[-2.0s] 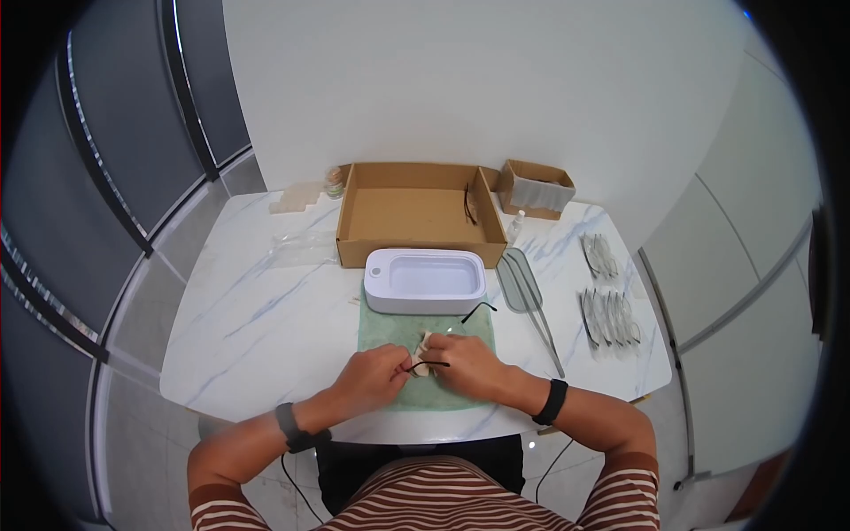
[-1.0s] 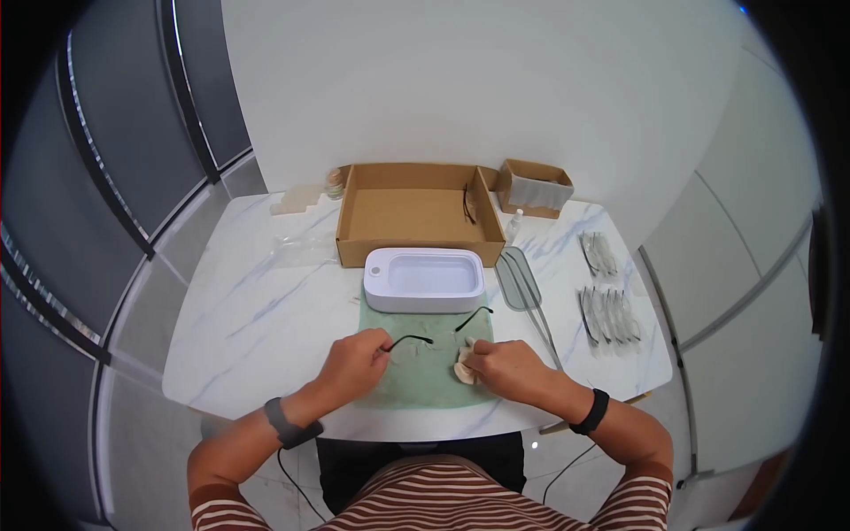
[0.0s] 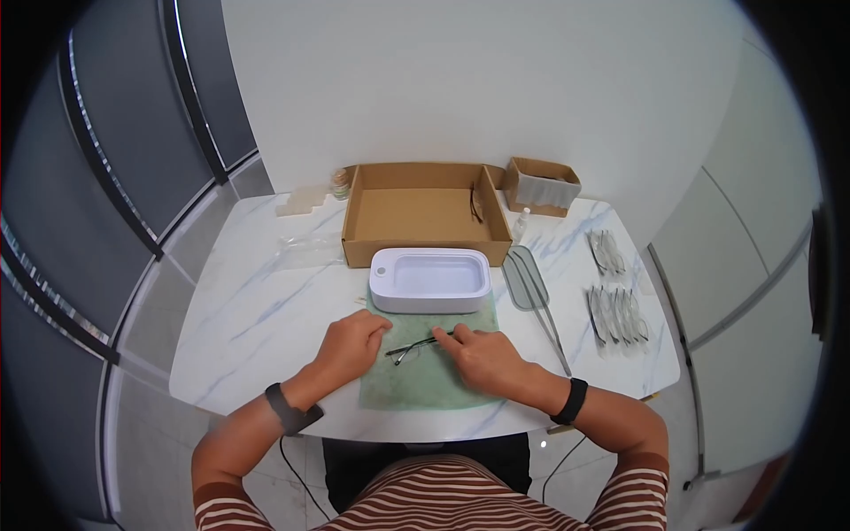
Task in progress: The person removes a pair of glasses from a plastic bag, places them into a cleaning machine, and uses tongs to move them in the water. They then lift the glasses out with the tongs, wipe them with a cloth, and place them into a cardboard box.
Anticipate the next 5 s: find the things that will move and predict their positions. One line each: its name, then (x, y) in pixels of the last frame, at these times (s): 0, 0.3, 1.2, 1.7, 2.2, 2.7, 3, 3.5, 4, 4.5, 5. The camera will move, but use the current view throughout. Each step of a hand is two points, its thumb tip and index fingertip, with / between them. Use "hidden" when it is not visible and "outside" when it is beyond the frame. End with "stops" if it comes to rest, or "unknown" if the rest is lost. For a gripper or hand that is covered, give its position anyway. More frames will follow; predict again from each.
black-framed glasses: (422, 346) (431, 342) (450, 357) (450, 333) (442, 321) (405, 271) (422, 209) (462, 198) stops
beige wiping cloth: (471, 369) (471, 369) (464, 310) (447, 323) (421, 363) (459, 354) (468, 358) stops
left hand: (383, 332)/(389, 330) (414, 350)/(410, 341) (447, 361)/(447, 371) (447, 349)/(451, 354) (430, 342)/(444, 337) (401, 290)/(402, 294) (411, 223)/(406, 228) (455, 205)/(455, 211) (460, 209)/(459, 213) (450, 194)/(447, 201) (520, 140)/(495, 141)
right hand: (462, 357)/(440, 328) (464, 353)/(446, 328) (478, 322)/(476, 311) (461, 344)/(451, 332) (444, 381)/(426, 373) (477, 354)/(470, 348) (496, 277)/(486, 272) (485, 192)/(476, 188) (482, 192)/(472, 189) (497, 183)/(491, 184) (603, 174)/(619, 181)

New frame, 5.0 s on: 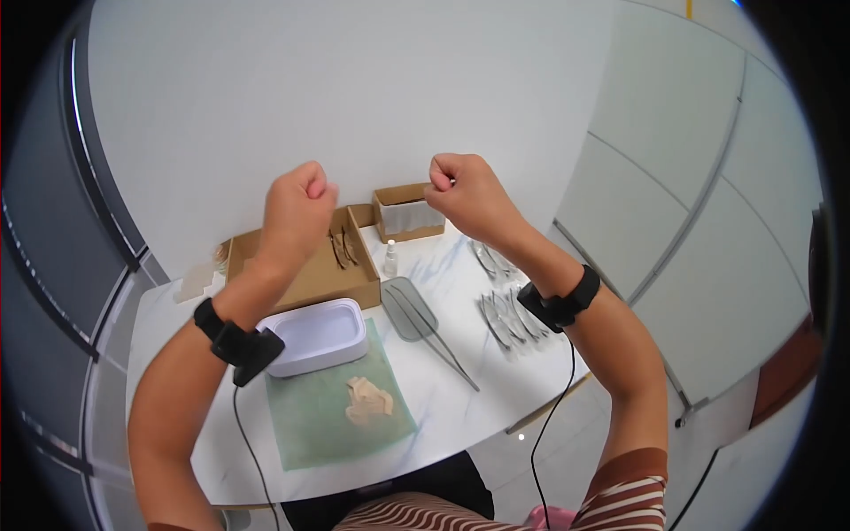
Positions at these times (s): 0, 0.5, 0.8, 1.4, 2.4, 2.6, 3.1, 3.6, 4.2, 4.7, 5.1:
black-framed glasses: (483, 260) (483, 260) (483, 260) (485, 256) (444, 270) (356, 290) (255, 357) (265, 367) (283, 363) (288, 368) (300, 366)
clear plastic bag: (483, 260) (483, 260) (483, 260) (485, 256) (443, 267) (364, 287) (263, 353) (277, 361) (292, 359) (297, 365) (306, 360)
left hand: (336, 188)/(305, 201) (466, 242)/(450, 271) (481, 274)/(476, 290) (481, 277)/(479, 282) (415, 260)/(440, 276) (327, 288)/(350, 289) (218, 357)/(230, 346) (227, 371)/(244, 359) (244, 369)/(257, 355) (249, 367)/(265, 359) (263, 365)/(261, 350)
right hand: (432, 193)/(450, 194) (503, 250)/(506, 248) (513, 285)/(514, 286) (500, 281)/(515, 276) (456, 268)/(458, 269) (411, 325)/(414, 319) (304, 364)/(303, 362) (328, 344)/(330, 347) (343, 353)/(341, 344) (346, 361)/(342, 362) (340, 360)/(348, 359)

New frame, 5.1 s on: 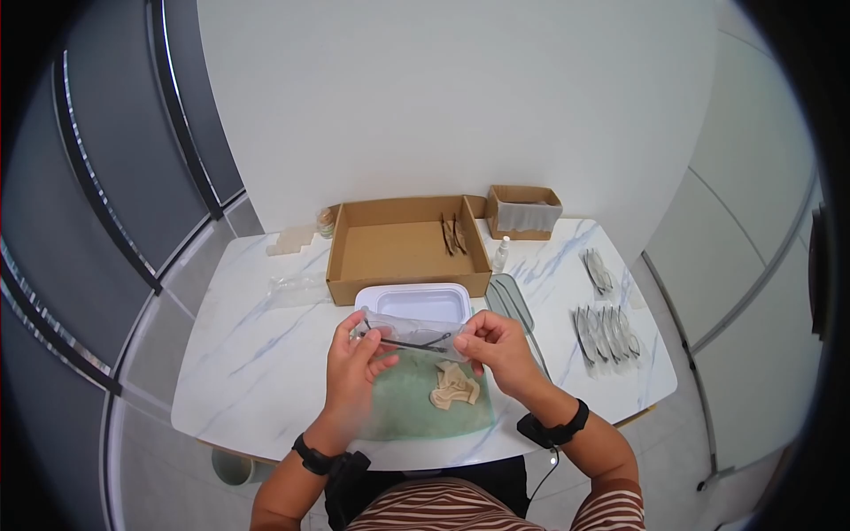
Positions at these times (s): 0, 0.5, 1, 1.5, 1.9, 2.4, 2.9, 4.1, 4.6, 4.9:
black-framed glasses: (401, 339) (410, 348) (395, 345) (393, 342) (384, 336) (390, 343) (389, 338) (401, 350) (422, 314) (428, 300)
clear plastic bag: (409, 335) (413, 344) (399, 343) (402, 340) (392, 333) (395, 338) (395, 335) (390, 347) (297, 317) (284, 314)
left hand: (371, 330)/(368, 315) (376, 338)/(375, 322) (362, 337)/(346, 312) (366, 337)/(348, 311) (356, 334)/(333, 309) (363, 339)/(343, 312) (363, 337)/(342, 313) (348, 333)/(352, 334) (255, 301)/(259, 302) (251, 299)/(254, 300)
right hand: (455, 339)/(461, 340) (458, 352)/(456, 346) (453, 357)/(448, 348) (454, 351)/(461, 348) (456, 344)/(454, 334) (455, 342)/(455, 338) (464, 339)/(456, 336) (448, 355)/(450, 348) (469, 318)/(471, 312) (473, 302)/(475, 295)

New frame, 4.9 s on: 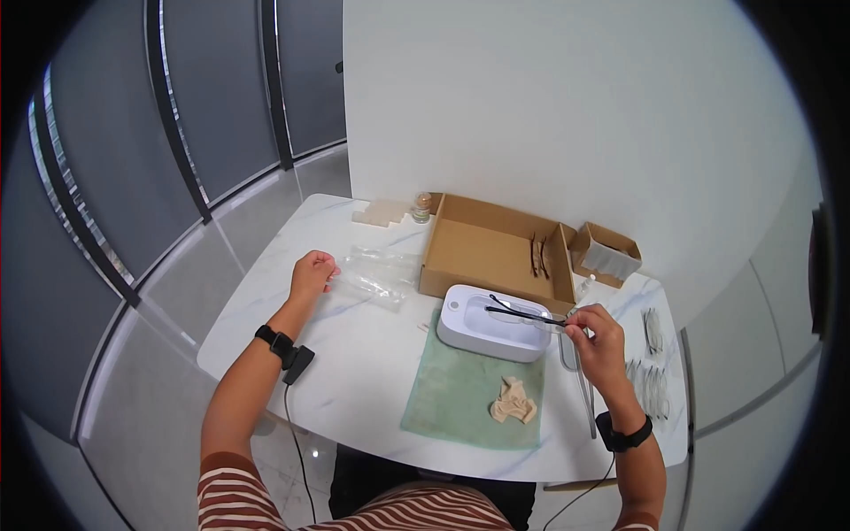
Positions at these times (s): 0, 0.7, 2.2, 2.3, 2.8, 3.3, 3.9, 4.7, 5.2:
black-framed glasses: (526, 315) (506, 313) (501, 320) stops
left hand: (332, 260)/(334, 261) (412, 278)/(417, 269) (430, 244)/(439, 233) (437, 284)/(446, 264) (448, 332)/(459, 303) (449, 330)/(462, 306) (447, 332)/(458, 309) (443, 273)/(428, 285) (416, 264)/(395, 295)
right hand: (568, 329)/(572, 323) (545, 319)/(547, 316) (612, 318)/(608, 309) (593, 325)/(593, 310) (550, 354)/(558, 327) (546, 357)/(555, 326) (542, 355)/(549, 320) (575, 346)/(587, 342) (603, 363)/(616, 361)

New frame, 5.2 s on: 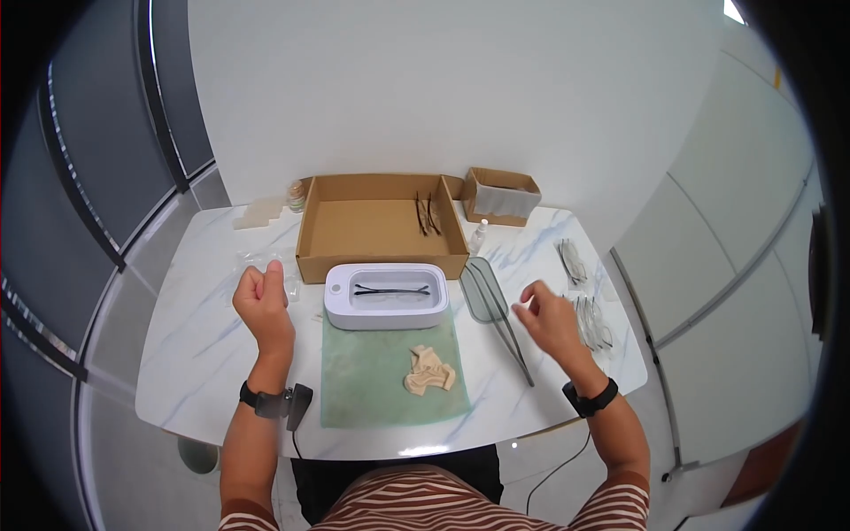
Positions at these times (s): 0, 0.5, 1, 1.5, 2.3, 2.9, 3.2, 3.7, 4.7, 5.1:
long metal tongs: (501, 320) (501, 319) (522, 276) (454, 279) (463, 285) (464, 283) (464, 279) (463, 278) (470, 268) (453, 262)
left hand: (273, 261)/(261, 298) (286, 270)/(276, 303) (280, 247)/(270, 278) (278, 253)/(271, 282) (354, 307)/(333, 267) (355, 322)/(332, 270) (356, 320)/(331, 268) (358, 314)/(330, 267) stops
right hand: (514, 309)/(528, 304) (498, 332)/(510, 317) (539, 309)/(541, 291) (475, 293)/(466, 270) (468, 299)/(459, 280) (472, 294)/(462, 280) (473, 291)/(464, 278) (471, 290)/(462, 277) (484, 280)/(475, 262) (475, 270)/(465, 256)

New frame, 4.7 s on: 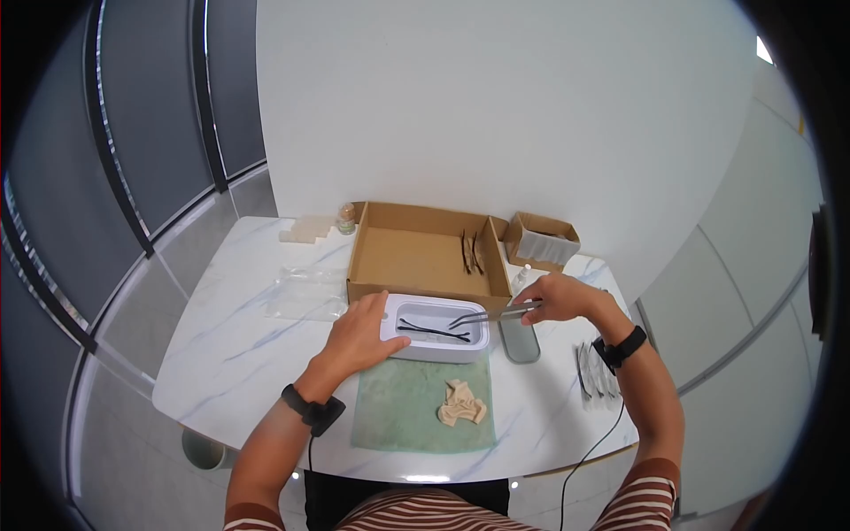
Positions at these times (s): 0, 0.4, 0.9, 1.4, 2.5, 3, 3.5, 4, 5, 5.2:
long metal tongs: (514, 311) (499, 304) (507, 324) (518, 324) (510, 316) (504, 326) (515, 327) (512, 324) (520, 319) (506, 318)
left hand: (404, 341)/(382, 293) (405, 343)/(384, 293) (405, 344)/(385, 293) (405, 342)/(384, 294) (343, 288)/(334, 305) (343, 296)/(333, 315) (345, 298)/(335, 315) stops
right hand: (526, 323)/(518, 305) (518, 313)/(509, 298) (520, 335)/(509, 320) (514, 340)/(505, 320) (514, 329)/(505, 311) (508, 340)/(504, 321) (520, 343)/(514, 324) (515, 337)/(506, 320) (531, 337)/(522, 313) (520, 332)/(512, 314)

